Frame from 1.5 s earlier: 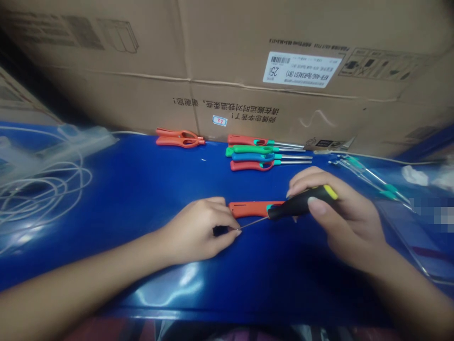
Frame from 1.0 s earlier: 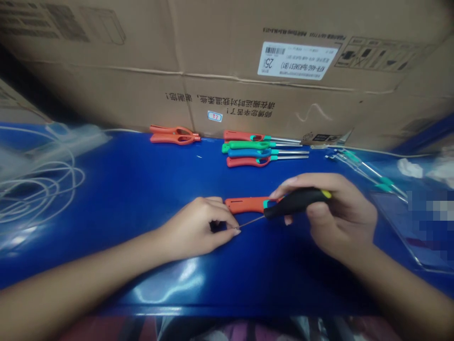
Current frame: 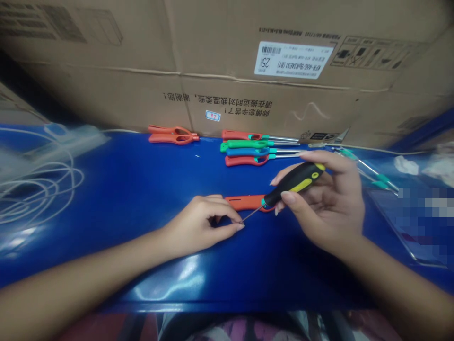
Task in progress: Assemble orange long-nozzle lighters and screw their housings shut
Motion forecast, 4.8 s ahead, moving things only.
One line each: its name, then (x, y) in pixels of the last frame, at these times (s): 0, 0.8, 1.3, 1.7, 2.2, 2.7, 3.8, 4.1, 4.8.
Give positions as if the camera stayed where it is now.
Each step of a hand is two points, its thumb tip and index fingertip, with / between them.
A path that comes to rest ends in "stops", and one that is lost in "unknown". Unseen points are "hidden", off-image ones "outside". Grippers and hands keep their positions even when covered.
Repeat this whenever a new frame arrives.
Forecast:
black and yellow screwdriver: (289, 185) (292, 185) (283, 195) (283, 197) (276, 189) (282, 184) (289, 194) (291, 198) (293, 195)
orange long-nozzle lighter: (253, 203) (263, 209) (261, 213) (262, 213) (266, 212) (279, 216) stops
left hand: (243, 226)/(244, 228) (239, 222)/(249, 205) (243, 228)/(252, 210) (244, 229)/(253, 211) (245, 229)/(253, 211) (259, 233)/(266, 213) (266, 234)/(271, 219) stops
right hand: (282, 195)/(302, 157) (281, 196)/(306, 154) (272, 209)/(299, 168) (270, 212)/(294, 170) (268, 208)/(281, 160) (276, 188)/(267, 159) (298, 201)/(275, 176) (303, 199)/(278, 182) (304, 194)/(279, 173)

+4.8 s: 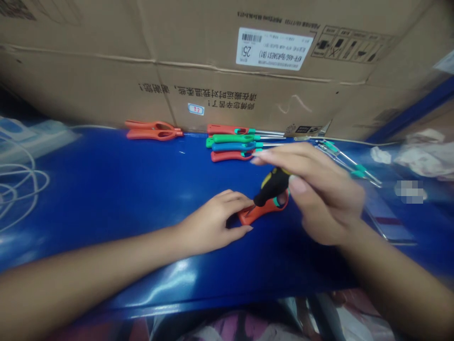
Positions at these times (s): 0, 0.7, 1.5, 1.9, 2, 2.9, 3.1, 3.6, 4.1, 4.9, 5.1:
black and yellow screwdriver: (270, 187) (274, 200) (268, 193) (272, 190) (277, 195) (264, 186) (272, 195) (266, 204) (266, 192) (271, 197) (268, 193)
orange long-nozzle lighter: (265, 207) (253, 213) (264, 209) (260, 211) (256, 212) (261, 210) (250, 216) (251, 218) (262, 215) (259, 215) (263, 212)
right hand: (281, 185)/(255, 165) (278, 207)/(256, 178) (276, 194)/(256, 176) (265, 194)/(258, 179) (265, 198)/(257, 183) (273, 200)/(250, 175) (257, 207)/(252, 185) (256, 218)/(247, 200) (261, 207)/(253, 182) (261, 211)/(253, 185) (268, 202)/(250, 178)

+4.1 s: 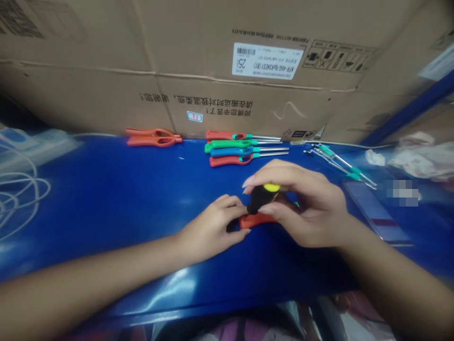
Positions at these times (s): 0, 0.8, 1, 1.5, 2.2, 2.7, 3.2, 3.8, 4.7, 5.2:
black and yellow screwdriver: (261, 197) (265, 202) (263, 198) (260, 204) (328, 137) (311, 161) (301, 157) (297, 157) (300, 165) (298, 162)
orange long-nozzle lighter: (260, 219) (257, 218) (261, 216) (257, 218) (252, 214) (230, 147) (233, 133) stops
left hand: (249, 228)/(252, 222) (250, 228)/(253, 220) (251, 229)/(256, 218) (250, 228)/(253, 222) (227, 221)/(235, 208) (224, 152)/(223, 151) (220, 136)/(221, 130) (219, 132)/(225, 130) (227, 157)/(227, 149) (227, 157)/(226, 148)
right hand: (257, 211)/(249, 187) (256, 215)/(248, 191) (263, 206)/(245, 184) (259, 217)/(240, 188) (313, 144)/(313, 138) (313, 175)/(304, 165) (309, 176)/(295, 163) (307, 175)/(289, 157) (301, 173)/(295, 159) (297, 169)/(293, 158)

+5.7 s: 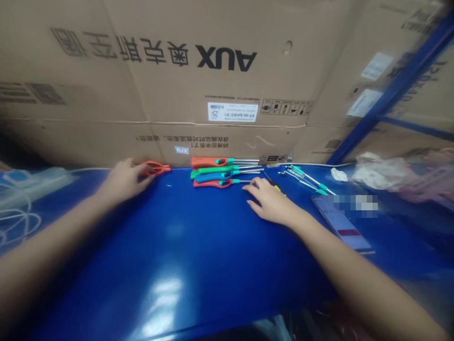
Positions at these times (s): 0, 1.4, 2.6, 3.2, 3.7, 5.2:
orange slotted housing half: (150, 169) (213, 219) (218, 239) (215, 237) (211, 233) hidden
orange housing half: (150, 172) (215, 224) (215, 216) (214, 216) (212, 213) hidden
left hand: (155, 175)/(152, 173) (203, 229)/(207, 214) (202, 225)/(207, 211) (202, 237)/(212, 224) (206, 236)/(211, 219) unknown
right hand: (249, 201)/(242, 189) (233, 231)/(238, 226) (233, 227)/(229, 230) (233, 226)/(231, 224) (230, 222)/(227, 222) (270, 173)/(273, 170)

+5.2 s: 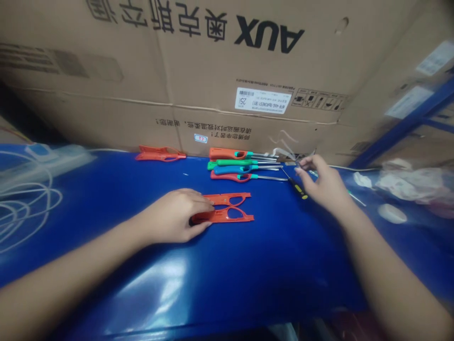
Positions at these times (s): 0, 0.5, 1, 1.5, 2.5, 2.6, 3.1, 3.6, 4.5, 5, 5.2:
metal nozzle with wires: (305, 165) (255, 197) (255, 208) (256, 205) (254, 219) (254, 219) (254, 223) (255, 222) (277, 217) stops
right hand: (297, 171)/(300, 167) (260, 203)/(257, 205) (258, 212)/(253, 210) (261, 210)/(255, 207) (260, 220)/(254, 220) (260, 220)/(256, 221) (252, 221)/(257, 225) (249, 227)/(244, 222) (238, 232)/(226, 227) (234, 232)/(231, 232) (237, 232)/(235, 233)

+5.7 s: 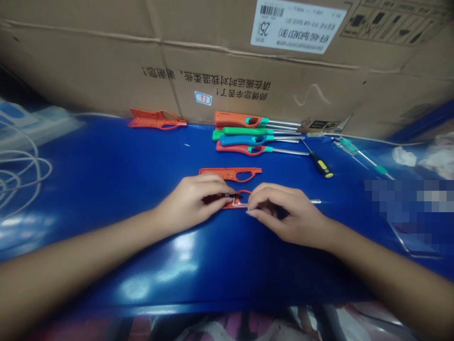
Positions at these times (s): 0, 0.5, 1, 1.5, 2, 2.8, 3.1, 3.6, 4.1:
metal nozzle with wires: (277, 207) (280, 201) (265, 209) (264, 209) (257, 209) (265, 206) stops
right hand: (252, 215)/(250, 215) (264, 201)/(257, 202) (257, 213)/(253, 214) (257, 214)/(255, 213) (251, 215)/(245, 211) (263, 206)/(266, 210) (259, 211)/(263, 211) (269, 207)/(261, 209) (265, 207)/(263, 211)

